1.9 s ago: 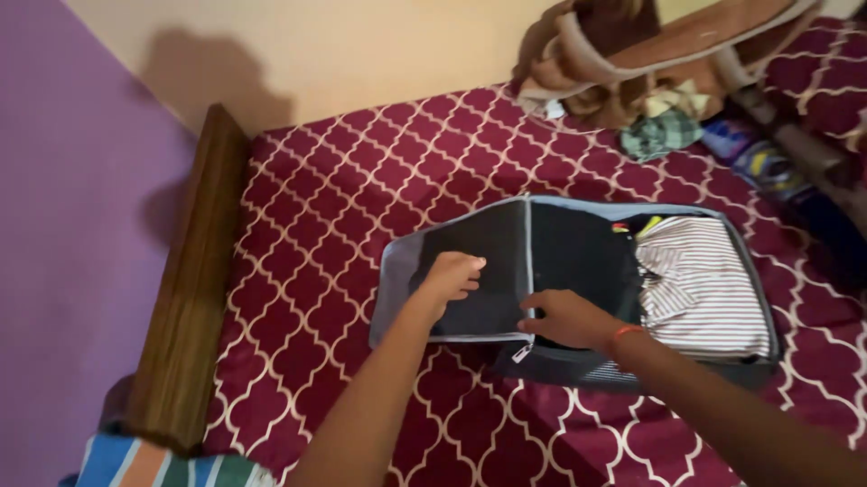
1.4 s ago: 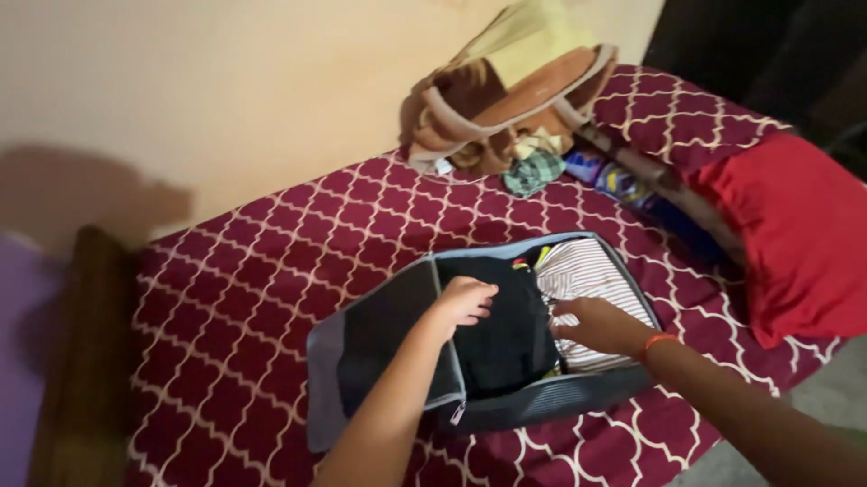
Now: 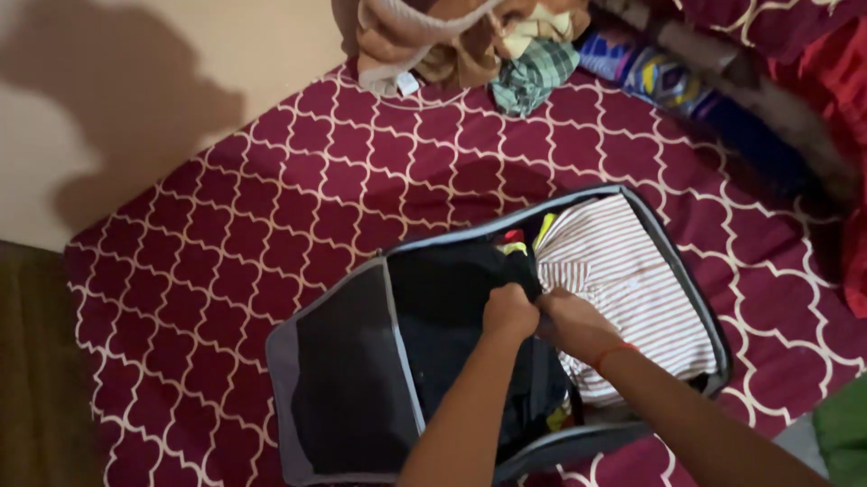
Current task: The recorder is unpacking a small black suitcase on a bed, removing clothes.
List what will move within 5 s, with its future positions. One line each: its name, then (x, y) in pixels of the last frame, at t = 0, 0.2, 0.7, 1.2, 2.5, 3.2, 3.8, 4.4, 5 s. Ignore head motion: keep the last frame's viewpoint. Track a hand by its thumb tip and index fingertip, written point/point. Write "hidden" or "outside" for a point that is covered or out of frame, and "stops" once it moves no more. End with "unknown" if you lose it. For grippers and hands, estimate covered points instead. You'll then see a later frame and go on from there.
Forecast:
black suitcase strap with buckle: (539, 311) (543, 316) (531, 345) (539, 348) (530, 354) (542, 346) (529, 350) stops
left hand: (533, 305)/(522, 303) (531, 316)/(521, 310) (530, 350)/(524, 342) (533, 348)/(526, 343) (522, 360)/(521, 346) (533, 354)/(529, 352) (517, 346)/(509, 352) (521, 348)/(513, 346) (508, 328)/(511, 336)
right hand: (538, 330)/(537, 312) (543, 336)/(546, 324) (541, 355)/(546, 351) (549, 350)/(553, 349) (532, 357)/(534, 378) (543, 354)/(534, 350) (538, 359)/(534, 345) stops

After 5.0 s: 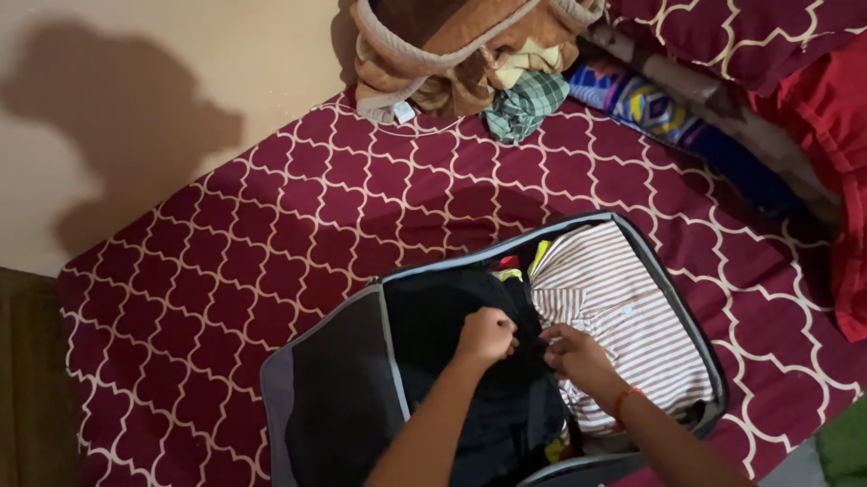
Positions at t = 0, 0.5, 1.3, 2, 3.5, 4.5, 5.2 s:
left hand: (514, 325)/(517, 332) (527, 331)/(515, 331) (526, 356)/(528, 334) (523, 352)/(522, 348) (496, 345)/(493, 347) (523, 353)/(529, 349) (521, 339)/(517, 337)
right hand: (548, 358)/(542, 341) (544, 361)/(540, 341) (552, 346)/(555, 346) (547, 354)/(535, 344) (532, 350)/(537, 349) (553, 347)/(568, 357) (553, 353)/(546, 346)

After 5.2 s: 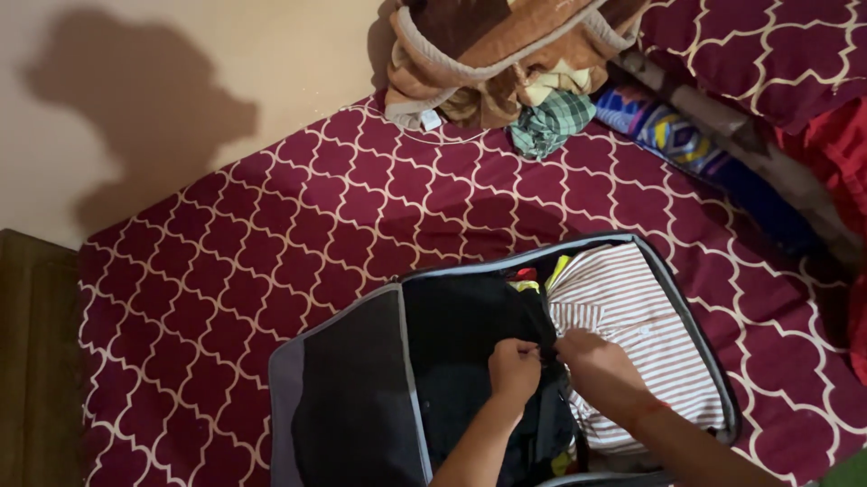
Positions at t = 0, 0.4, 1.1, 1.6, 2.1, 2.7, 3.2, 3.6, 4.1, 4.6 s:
left hand: (535, 350)/(531, 349) (535, 355)/(538, 349) (531, 365)/(532, 358) (538, 456)/(533, 416) outside/(561, 466) (556, 397)/(542, 386) (556, 315)/(545, 265) (576, 314)/(560, 242) (575, 330)/(561, 268) (589, 474)/(537, 360)
right hand: (569, 364)/(563, 356) (568, 379)/(561, 365) (565, 376)/(562, 366) (558, 450)/(582, 453) outside (667, 436)/(656, 421) (616, 285)/(599, 269) (583, 283)/(560, 268) (612, 283)/(610, 275) (620, 414)/(604, 379)

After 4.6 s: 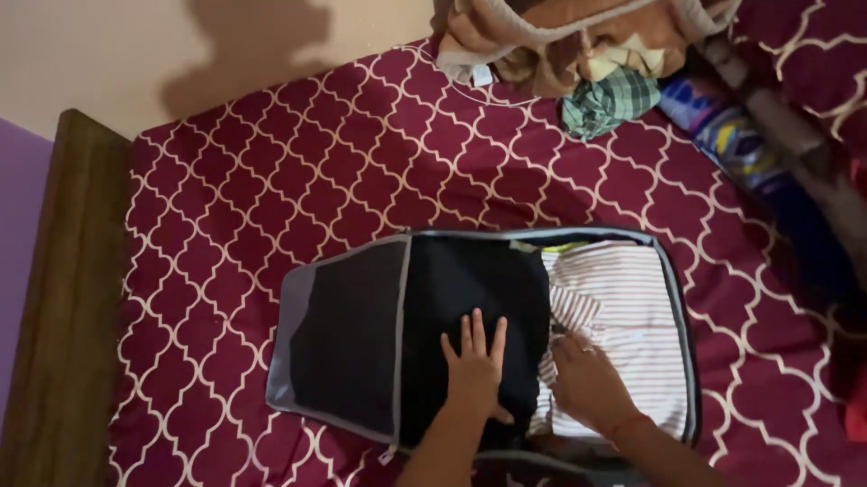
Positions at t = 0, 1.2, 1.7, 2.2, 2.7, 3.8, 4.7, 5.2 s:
striped collared shirt: (616, 331) (591, 365) (590, 346) (611, 328) (634, 412) outside outside outside
left hand: (517, 424)/(497, 319) (589, 333)/(585, 318) (602, 300)/(588, 301) (616, 301)/(593, 270) (635, 290)/(633, 290) outside outside outside/(857, 252)
right hand: (559, 382)/(554, 349) (622, 364)/(630, 340) (623, 296)/(638, 287) (635, 290)/(634, 273) (645, 355)/(634, 322) outside outside outside

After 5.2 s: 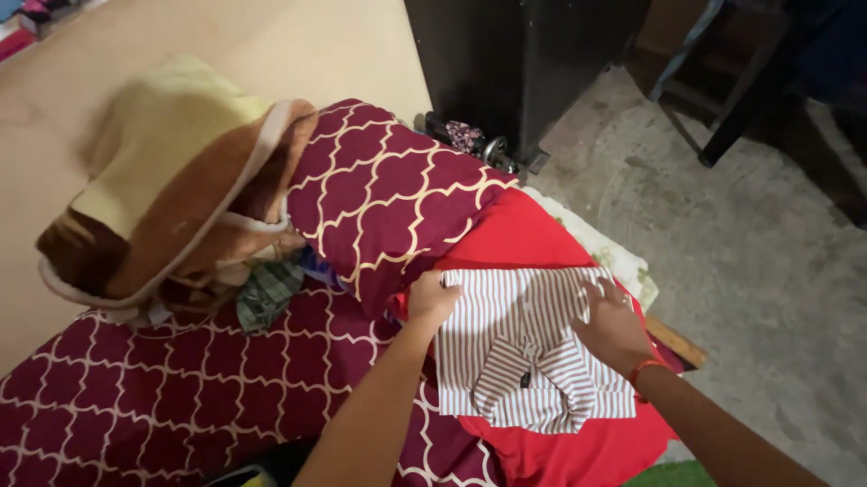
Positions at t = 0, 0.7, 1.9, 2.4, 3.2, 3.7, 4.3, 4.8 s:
left hand: (457, 288)/(447, 288) (430, 319)/(413, 295) outside outside outside outside outside outside
right hand: (575, 321)/(587, 282) (530, 320)/(526, 287) outside outside outside outside outside outside/(383, 434)

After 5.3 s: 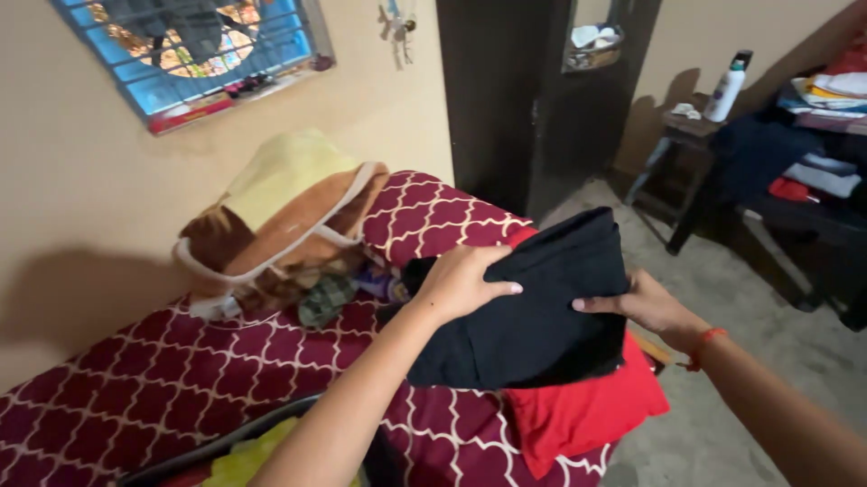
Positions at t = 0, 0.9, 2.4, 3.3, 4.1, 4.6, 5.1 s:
striped collared shirt: (553, 302) (553, 302) (617, 262) (638, 272) (556, 340) (538, 360) (547, 376)
folded black garment: (528, 311) (491, 265) (503, 271) (560, 323) (549, 260) stops
left hand: (517, 290)/(510, 251) (478, 257)/(461, 251) (497, 266)/(482, 257) (555, 294)/(543, 308) (510, 345)/(478, 314) (496, 345)/(443, 340) (517, 373)/(489, 317)
right hand: (582, 308)/(579, 294) (574, 312)/(589, 294) (631, 250)/(618, 233) (655, 269)/(648, 247) (609, 356)/(632, 336) (581, 360)/(597, 371) (573, 377)/(583, 363)

